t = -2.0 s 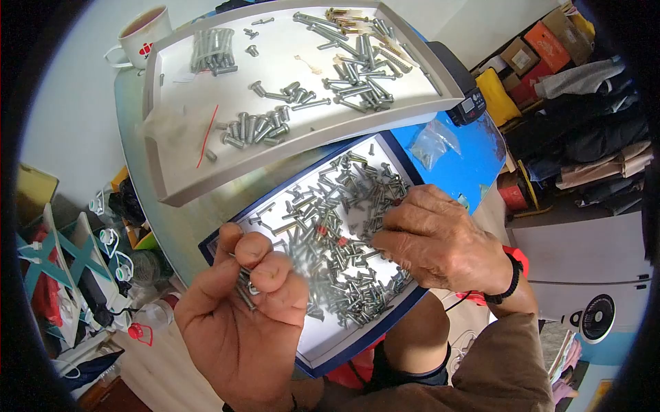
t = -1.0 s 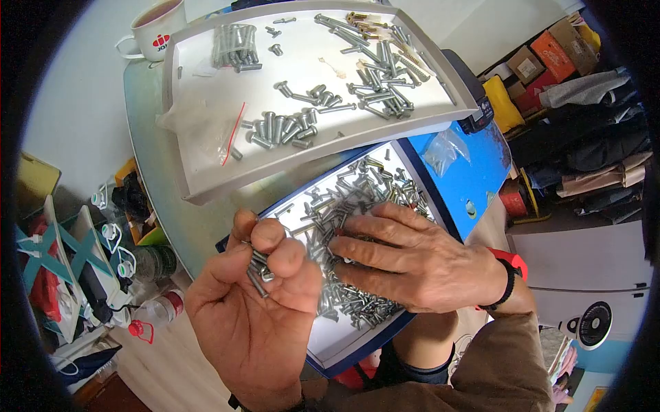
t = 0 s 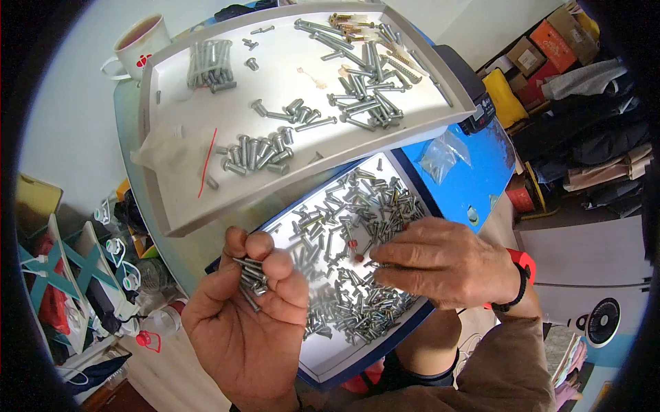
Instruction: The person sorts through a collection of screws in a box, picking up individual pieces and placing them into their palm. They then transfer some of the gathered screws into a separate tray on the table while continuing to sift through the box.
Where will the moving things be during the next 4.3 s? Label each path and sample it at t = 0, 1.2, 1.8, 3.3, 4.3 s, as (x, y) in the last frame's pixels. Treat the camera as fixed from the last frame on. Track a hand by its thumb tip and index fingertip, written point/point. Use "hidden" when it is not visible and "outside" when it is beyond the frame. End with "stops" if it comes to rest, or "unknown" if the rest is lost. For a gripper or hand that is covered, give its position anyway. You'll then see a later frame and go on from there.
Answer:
small bunch of silver screws: (252, 279) (259, 272) (260, 278) (278, 275) (342, 282)
pile of mixed small screws: (353, 255) (369, 267) (367, 270) (376, 260) (402, 258)
left hand: (217, 269)/(229, 222) (219, 272)/(250, 206) (229, 281)/(256, 213) (242, 269)/(269, 221) (290, 266)/(349, 228)
right hand: (414, 302)/(386, 276) (381, 209)/(355, 186) (367, 214)/(362, 198) (399, 196)/(384, 175) (416, 246)/(412, 226)

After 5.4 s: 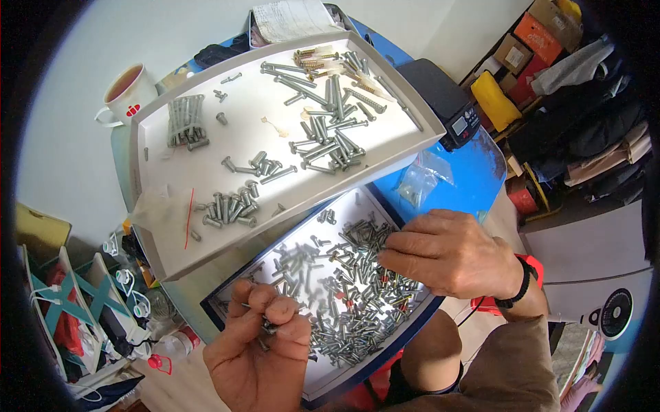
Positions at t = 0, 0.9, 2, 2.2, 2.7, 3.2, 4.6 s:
small bunch of silver screws: (266, 329) (235, 335) (231, 342) (228, 340) (223, 359) (297, 383) hidden
pile of mixed small screws: (351, 290) (325, 292) (321, 297) (318, 292) (324, 293) (340, 285) (316, 298)
left hand: (238, 316)/(234, 275) (207, 309)/(204, 277) (203, 313)/(200, 290) (199, 311)/(196, 286) (192, 332)/(191, 306) (257, 358)/(270, 336) (462, 304)/(460, 296)
right hand: (412, 277)/(393, 259) (391, 342)/(365, 331) (379, 320)/(351, 307) (381, 333)/(352, 322) (390, 318)/(363, 308) (403, 294)/(385, 283) (410, 321)/(380, 306)

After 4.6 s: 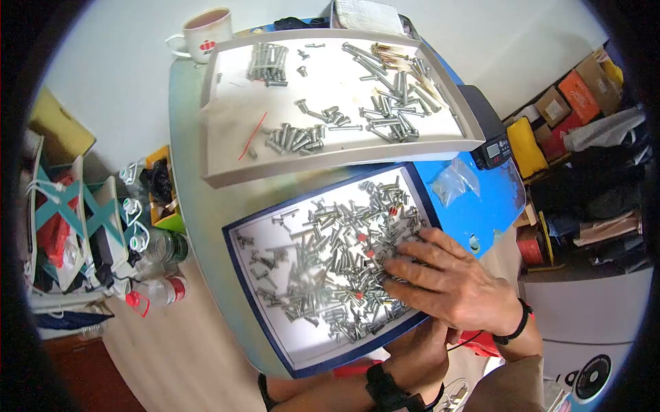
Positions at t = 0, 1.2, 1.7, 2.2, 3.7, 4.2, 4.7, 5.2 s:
pile of mixed small screws: (335, 263) (352, 256) (347, 257) (347, 256) (355, 259) stops
left hand: (460, 318)/(460, 309) (451, 320)/(452, 307) (442, 328)/(441, 306) (450, 334)/(447, 310) (440, 291)/(464, 294) (446, 288)/(461, 287) (465, 308)/(463, 302) (455, 313)/(452, 296)
right hand: (420, 306)/(396, 283) (437, 306)/(420, 288) (416, 301)/(397, 280) (404, 296)/(397, 279) (471, 320)/(480, 310) (467, 319)/(474, 308) (467, 294)/(466, 267) (431, 260)/(417, 237)

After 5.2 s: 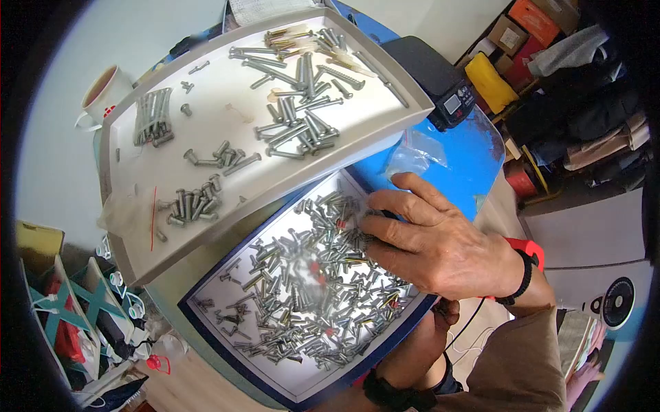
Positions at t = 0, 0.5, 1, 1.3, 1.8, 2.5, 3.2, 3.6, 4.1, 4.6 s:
pile of mixed small screws: (318, 286) (307, 287) (310, 285) (305, 283) (309, 290) (318, 285) (315, 289) (312, 291) (314, 292) (319, 294)
left hand: (451, 299)/(444, 281) (449, 313)/(440, 287) (437, 319)/(437, 299) (444, 310)/(439, 289) (454, 309)/(449, 289) (456, 311)/(450, 298) (442, 308)/(445, 285) (455, 311)/(447, 282) (453, 306)/(439, 279) (463, 306)/(460, 300)
right hand: (401, 268)/(377, 248) (385, 301)/(355, 290) (393, 325)/(355, 322) (359, 339)/(323, 324) (370, 307)/(328, 296) (393, 282)/(350, 263) (399, 307)/(363, 289) (372, 292)/(323, 268) (376, 291)/(339, 270) (355, 241)/(317, 211)

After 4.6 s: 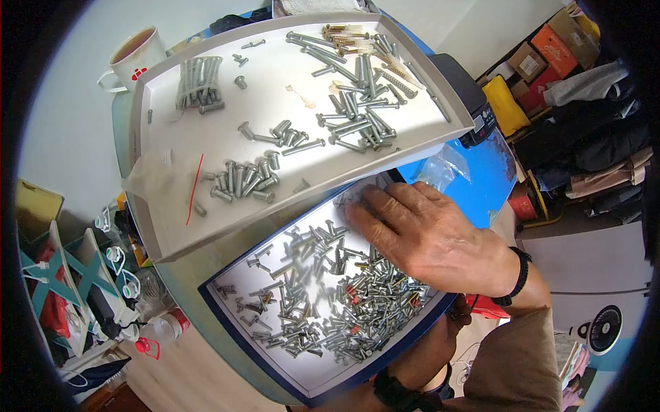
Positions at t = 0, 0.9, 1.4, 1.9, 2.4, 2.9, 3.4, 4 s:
single silver screw: hidden hidden hidden (356, 252) (354, 254) (380, 258) (489, 286) hidden
left hand: (471, 311)/(467, 306) (463, 319)/(462, 302) (465, 314)/(464, 305) (458, 319)/(460, 301) (455, 314)/(454, 304) (466, 312)/(463, 296) (446, 287)/(469, 283) (454, 279)/(477, 287)
right hand: (390, 239)/(359, 205) (400, 259)/(376, 242) (399, 258)/(377, 241) (388, 259)/(382, 244) (377, 258)/(371, 247) (396, 259)/(391, 249) (486, 291)/(489, 280) (477, 314)/(477, 308)

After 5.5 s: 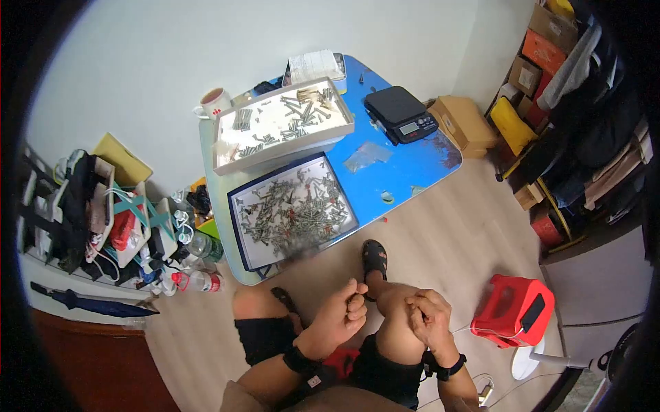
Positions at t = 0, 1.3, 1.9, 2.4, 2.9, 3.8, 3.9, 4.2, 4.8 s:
left hand: (350, 279)/(362, 291) (353, 285)/(358, 296) (356, 284)/(358, 298) (354, 290)/(359, 301) (354, 289)/(365, 302) (354, 300)/(357, 307) (353, 295)/(357, 303) (353, 296)/(357, 305) (347, 288)/(349, 294)
right hand: (414, 305)/(410, 301) (308, 229)/(291, 217) (326, 206)/(310, 194) (326, 213)/(315, 202) (327, 214)/(315, 199) (311, 211)/(308, 205) (316, 208)/(312, 201) (316, 213)/(309, 202) (296, 237)/(288, 229)

